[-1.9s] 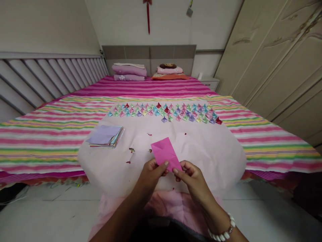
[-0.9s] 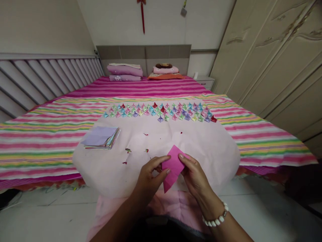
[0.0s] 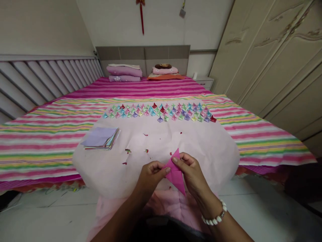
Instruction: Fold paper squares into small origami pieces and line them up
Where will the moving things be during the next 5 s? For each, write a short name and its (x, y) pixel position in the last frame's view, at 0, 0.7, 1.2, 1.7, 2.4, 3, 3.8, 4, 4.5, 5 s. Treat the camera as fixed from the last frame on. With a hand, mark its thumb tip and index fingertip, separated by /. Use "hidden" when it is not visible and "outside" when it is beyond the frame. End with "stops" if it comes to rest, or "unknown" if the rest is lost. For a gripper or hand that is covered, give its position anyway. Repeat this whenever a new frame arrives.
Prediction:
bright pink origami paper: (175, 172) (174, 170) (172, 167) (172, 166) (171, 172) (170, 170) (164, 164) (167, 170) (168, 171) (168, 161)
left hand: (171, 169)/(167, 172) (169, 169)/(163, 177) (166, 168)/(161, 177) (163, 164)/(162, 156) (168, 170)/(171, 166) (168, 169)/(169, 166) (166, 169)/(161, 152) (163, 168)/(162, 152) (163, 167)/(165, 159) (164, 160)/(170, 163)
right hand: (173, 158)/(176, 162) (184, 145)/(178, 149) (168, 166)/(172, 169) (169, 163)/(173, 170) (171, 161)/(171, 168) (169, 169)/(167, 164) (170, 167)/(165, 165) (173, 165)/(167, 164) (173, 164)/(169, 163) (178, 155)/(174, 160)

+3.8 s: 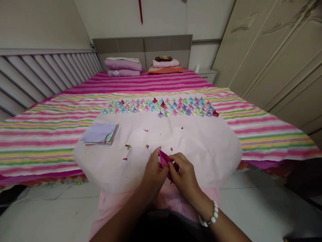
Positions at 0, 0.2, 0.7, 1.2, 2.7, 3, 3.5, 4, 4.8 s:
bright pink origami paper: (165, 160) (167, 165) (169, 167) (169, 157) (170, 158) (169, 159) (168, 160) (169, 162) (171, 161)
left hand: (167, 165)/(162, 147) (164, 163)/(162, 148) (163, 163)/(166, 154) (165, 156)/(170, 159) (164, 163)/(160, 147) (168, 167)/(165, 152) (166, 161)/(165, 159) (166, 165)/(167, 161) (168, 165)/(168, 163)
right hand: (171, 162)/(165, 161) (174, 161)/(167, 160) (173, 160)/(170, 159) (179, 151)/(175, 156) (168, 165)/(173, 170) (168, 166)/(173, 173) (166, 169)/(168, 172) (172, 163)/(174, 169) (177, 167)/(174, 152)

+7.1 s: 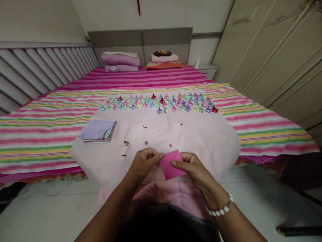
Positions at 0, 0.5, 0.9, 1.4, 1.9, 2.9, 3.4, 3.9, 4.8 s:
bright pink origami paper: (172, 165) (170, 162) (169, 156) (169, 162) (167, 171) (170, 163) (173, 161) (172, 161) (174, 164)
left hand: (165, 154)/(160, 160) (166, 152)/(162, 159) (163, 150)/(162, 157) (164, 151)/(165, 157) (170, 161)/(170, 166) (167, 160)/(171, 155) (168, 162)/(172, 160) (173, 163)/(170, 159) (169, 157)/(166, 162)
right hand: (171, 162)/(170, 162) (176, 151)/(174, 156) (169, 163)/(168, 157) (178, 150)/(173, 144) (169, 168)/(170, 165) (172, 159)/(172, 160) (178, 162)/(172, 157) (172, 158)/(174, 160) (174, 160)/(176, 162)

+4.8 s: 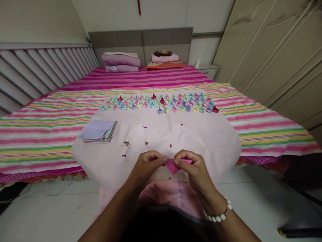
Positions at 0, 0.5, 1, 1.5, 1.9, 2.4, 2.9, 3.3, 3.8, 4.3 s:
bright pink origami paper: (174, 165) (170, 156) (173, 156) (173, 160) (174, 161) (176, 162) (175, 160) (175, 161) (174, 154) (173, 149)
left hand: (169, 157)/(166, 162) (174, 159)/(174, 162) (168, 158)/(170, 159) (167, 160)/(170, 156) (168, 161)/(171, 155) (170, 161)/(172, 156) (168, 161)/(170, 155) (168, 160)/(170, 153) (169, 153)/(169, 153) (175, 153)/(174, 147)
right hand: (174, 160)/(176, 163) (175, 154)/(175, 156) (180, 149)/(175, 154) (177, 155)/(178, 159) (177, 154)/(178, 158) (179, 151)/(179, 156) (177, 154)/(176, 154) (178, 160)/(175, 155) (174, 154)/(172, 154) (177, 153)/(171, 152)

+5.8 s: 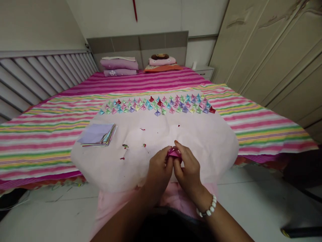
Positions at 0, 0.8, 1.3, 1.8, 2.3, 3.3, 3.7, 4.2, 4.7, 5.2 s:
bright pink origami paper: (174, 153) (172, 156) (169, 155) (170, 155) (171, 155) (170, 157) (169, 159) (169, 160) (168, 163) (168, 165)
left hand: (170, 157)/(176, 149) (168, 158)/(171, 147) (166, 153)/(166, 146) (167, 158)/(168, 147) (164, 152)/(168, 147) (163, 164)/(161, 159) (164, 161)/(169, 156) (167, 161)/(168, 153) (167, 155)/(162, 149) (169, 154)/(170, 157)
right hand: (179, 156)/(175, 141) (174, 157)/(179, 144) (172, 158)/(183, 153) (178, 156)/(179, 148) (179, 157)/(178, 148) (180, 157)/(174, 154) (177, 160)/(170, 156) (177, 159)/(171, 155) (175, 162)/(168, 157) (168, 160)/(171, 151)

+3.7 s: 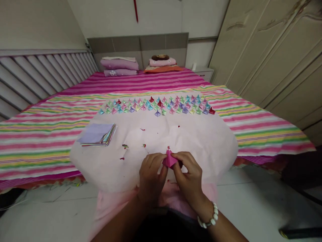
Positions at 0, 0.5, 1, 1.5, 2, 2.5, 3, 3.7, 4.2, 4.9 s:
bright pink origami paper: (170, 159) (170, 160) (168, 164) (168, 166) (170, 162) (173, 164) (171, 161) (178, 161) (170, 159) (164, 161)
left hand: (164, 162)/(169, 157) (168, 162)/(169, 153) (168, 156)/(163, 150) (170, 154)/(170, 158) (173, 153)/(172, 151) (171, 159)/(169, 163) (178, 165)/(175, 171) (171, 161)/(172, 161) (172, 161)/(171, 163) (162, 150)/(158, 161)
right hand: (178, 160)/(170, 156) (178, 160)/(172, 155) (175, 162)/(169, 158) (168, 160)/(171, 151) (169, 156)/(171, 160) (172, 154)/(174, 158) (172, 152)/(175, 160) (175, 152)/(177, 157) (174, 153)/(170, 163) (166, 166)/(169, 174)

